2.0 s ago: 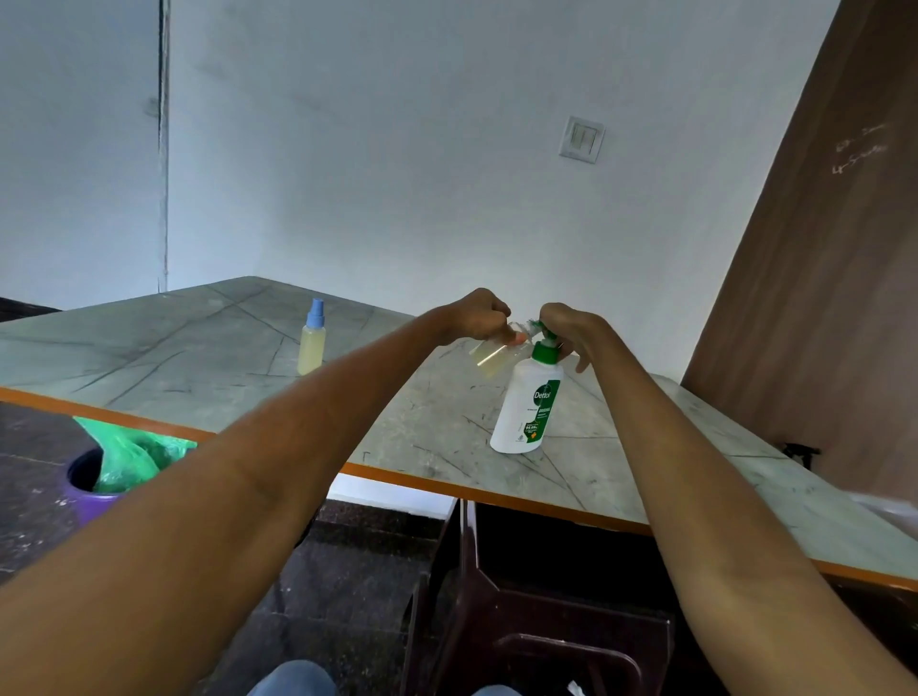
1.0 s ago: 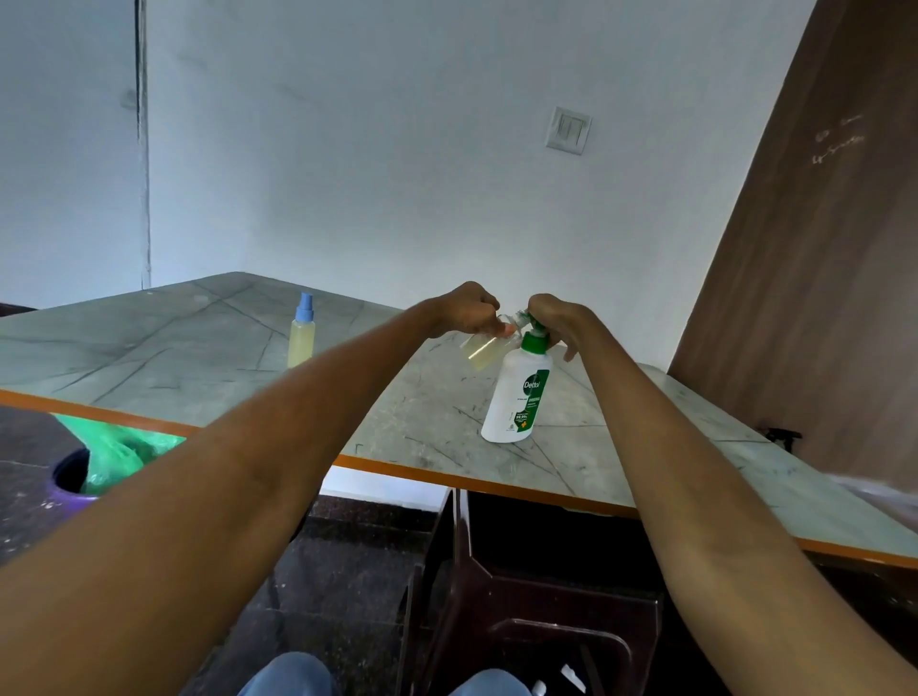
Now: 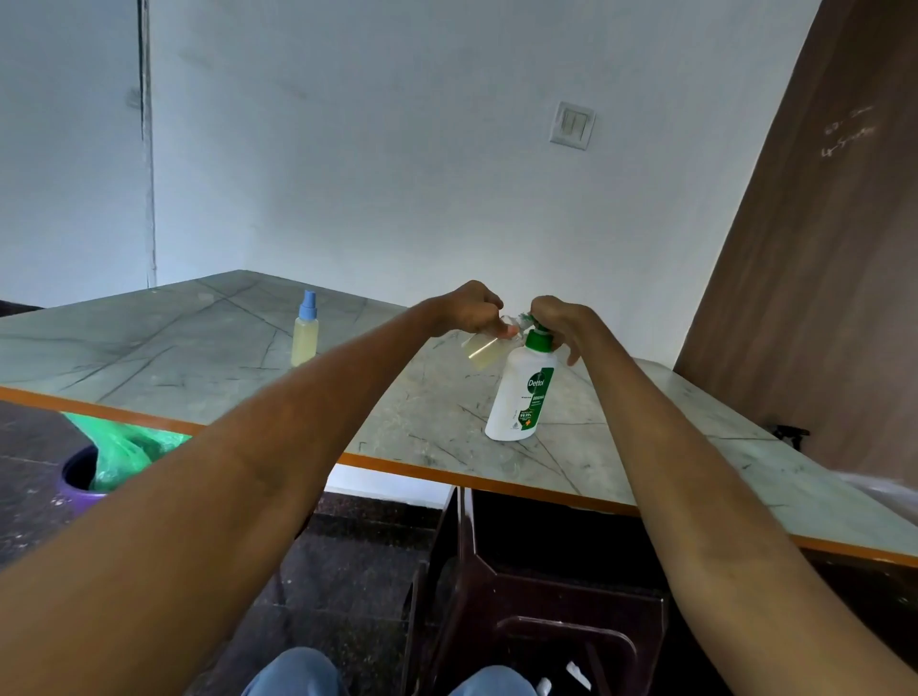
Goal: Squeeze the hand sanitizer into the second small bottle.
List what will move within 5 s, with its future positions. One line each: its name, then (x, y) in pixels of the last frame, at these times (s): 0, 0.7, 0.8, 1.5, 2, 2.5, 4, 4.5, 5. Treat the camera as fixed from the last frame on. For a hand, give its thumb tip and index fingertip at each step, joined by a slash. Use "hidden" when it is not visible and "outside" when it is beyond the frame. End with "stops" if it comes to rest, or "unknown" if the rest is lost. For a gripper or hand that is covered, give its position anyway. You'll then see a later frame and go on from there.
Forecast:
left hand: (506, 331)/(505, 328) (508, 332)/(498, 320) (507, 332)/(498, 325) (510, 328)/(496, 307) (510, 331)/(493, 307) (510, 333)/(492, 311) (508, 327)/(501, 324) (511, 331)/(495, 308) (504, 336)/(503, 329)

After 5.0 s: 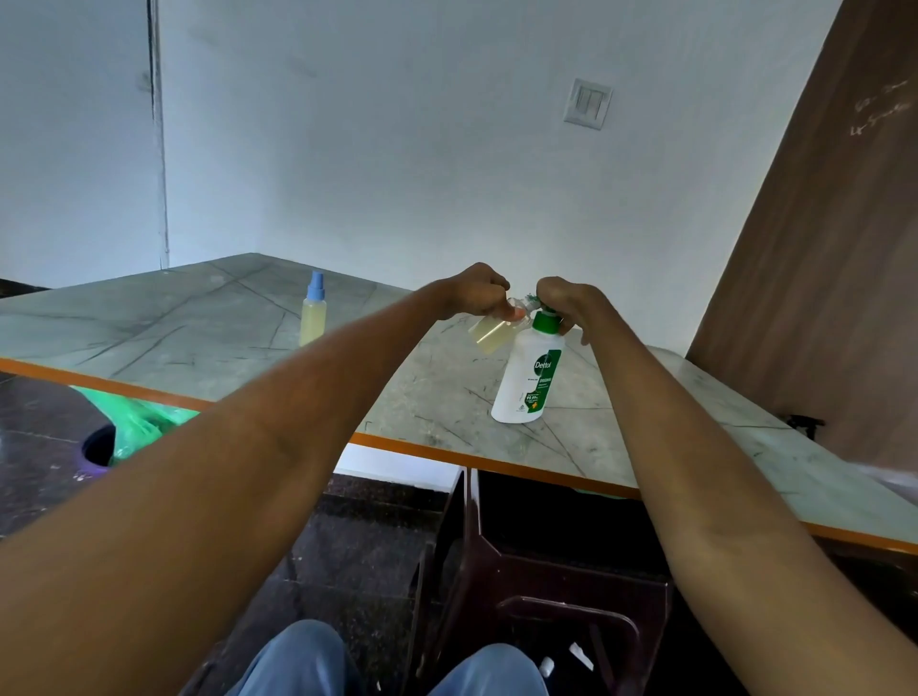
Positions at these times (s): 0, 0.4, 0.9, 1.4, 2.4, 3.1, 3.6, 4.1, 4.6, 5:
left hand: (512, 317)/(510, 310) (515, 313)/(507, 306) (519, 308)/(501, 283) stops

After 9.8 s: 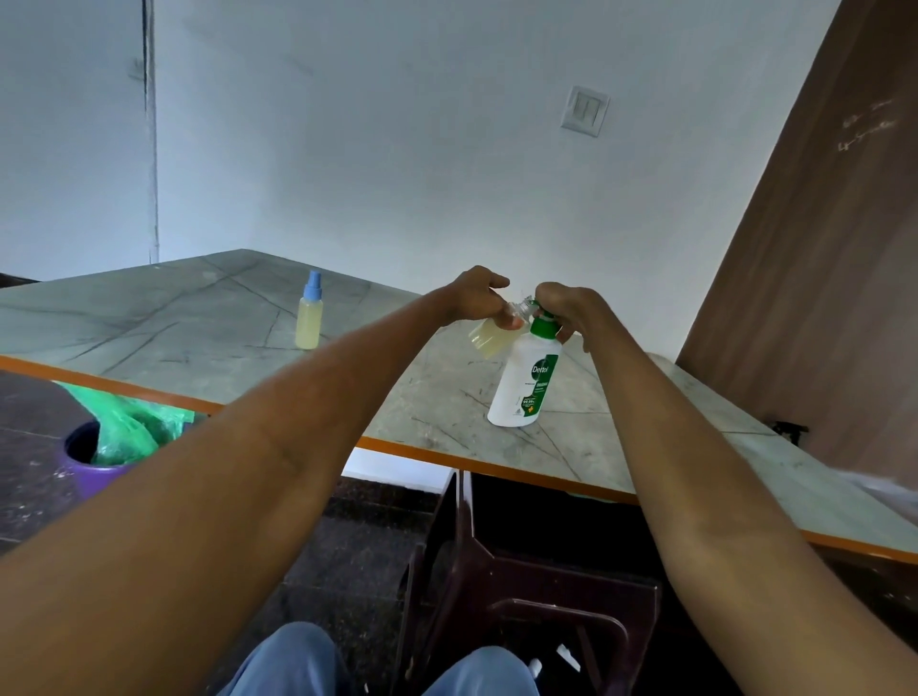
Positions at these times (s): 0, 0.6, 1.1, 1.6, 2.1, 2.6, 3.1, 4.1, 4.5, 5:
small clear open bottle: (498, 330) (499, 330) (498, 329) (499, 329) (499, 330) (499, 327) (497, 326) (494, 330) (488, 335) (461, 375)
left hand: (517, 323)/(501, 288) (515, 323)/(498, 289) (515, 325)/(498, 288) (514, 323)/(499, 287) (514, 325)/(499, 288) (513, 323)/(500, 285) (515, 323)/(500, 285) (511, 328)/(495, 291) (501, 332)/(486, 294) (469, 375)/(456, 337)
right hand: (547, 301)/(538, 323) (547, 301)/(540, 320) (547, 303)/(541, 322) (546, 302)/(536, 323) (545, 300)/(540, 321) (545, 299)/(540, 318) (545, 296)/(542, 317) (548, 297)/(547, 312) (545, 307)/(537, 322) (557, 294)/(546, 293)

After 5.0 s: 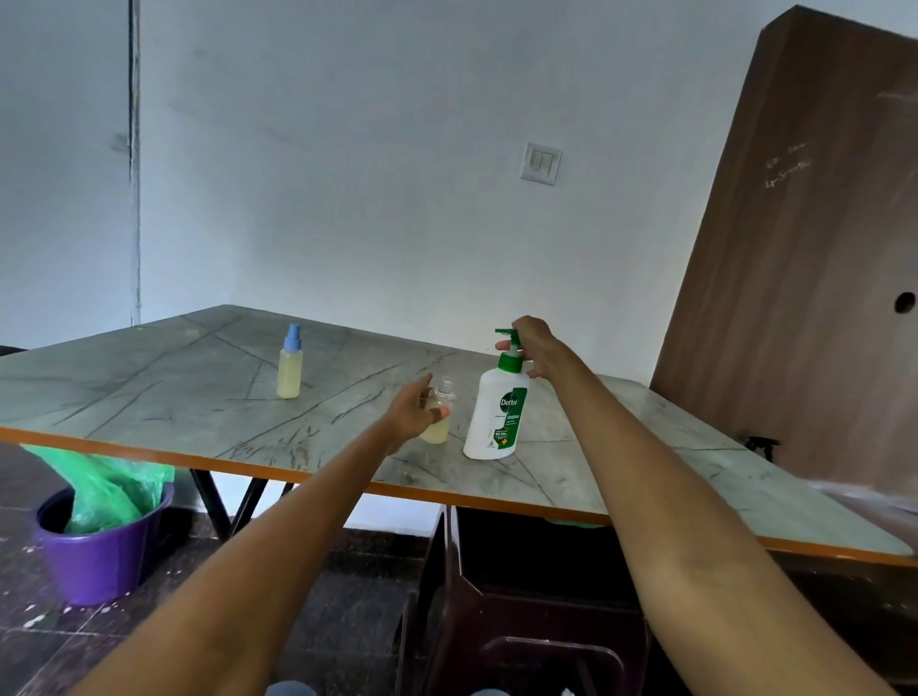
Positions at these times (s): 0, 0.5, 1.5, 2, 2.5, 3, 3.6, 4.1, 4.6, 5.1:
small clear open bottle: (438, 413) (437, 415) (436, 412) (440, 412) (441, 410) (474, 346) stops
left hand: (445, 413)/(431, 377) (457, 422)/(434, 394) (457, 415)/(437, 412) (458, 419)/(439, 415) (460, 411)/(438, 405) (491, 357)/(475, 333) (486, 369)/(471, 341) stops
right hand: (521, 332)/(511, 331) (576, 286)/(552, 297) (562, 361)/(555, 352) (550, 365)/(543, 357) (541, 344)/(535, 342) (516, 329)/(498, 333) (514, 328)/(496, 336) (513, 326)/(501, 338) (510, 327)/(503, 348) (510, 329)/(504, 354)

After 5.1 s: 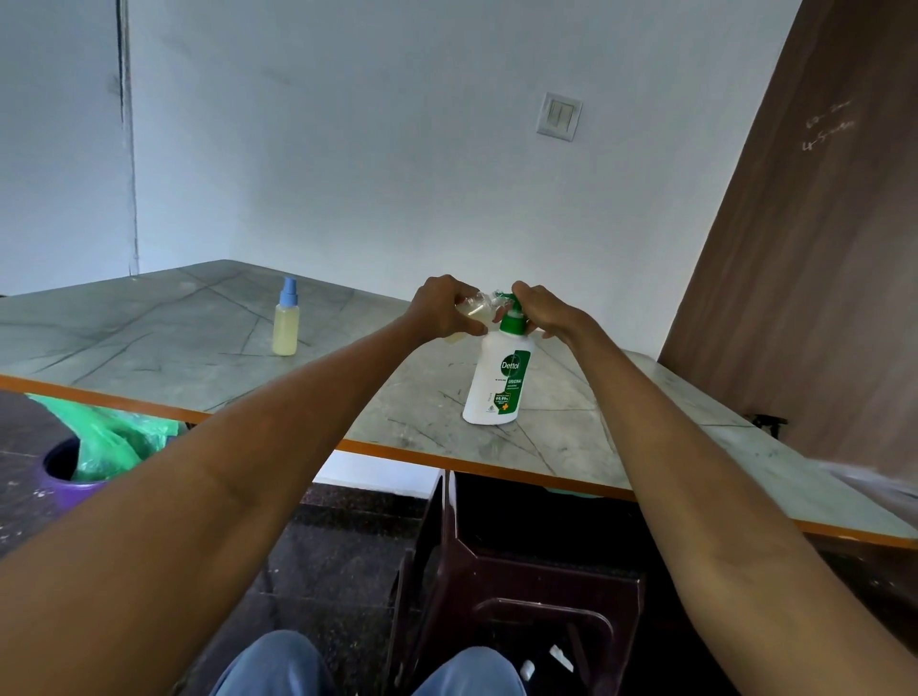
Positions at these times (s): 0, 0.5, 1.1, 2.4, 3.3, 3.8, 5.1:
small clear open bottle: (475, 313) (478, 311) (479, 311) (477, 317) (474, 316) (474, 319) (448, 331)
left hand: (488, 334)/(476, 300) (490, 333)/(479, 301) (490, 334)/(480, 302) (486, 337)/(479, 304) (486, 337)/(478, 303) (491, 325)/(477, 326) (469, 334)/(450, 320)
right hand: (517, 291)/(510, 317) (521, 288)/(515, 317) (522, 291)/(517, 318) (520, 293)/(515, 321) (518, 293)/(515, 324) (541, 303)/(527, 297) (517, 295)/(512, 286)

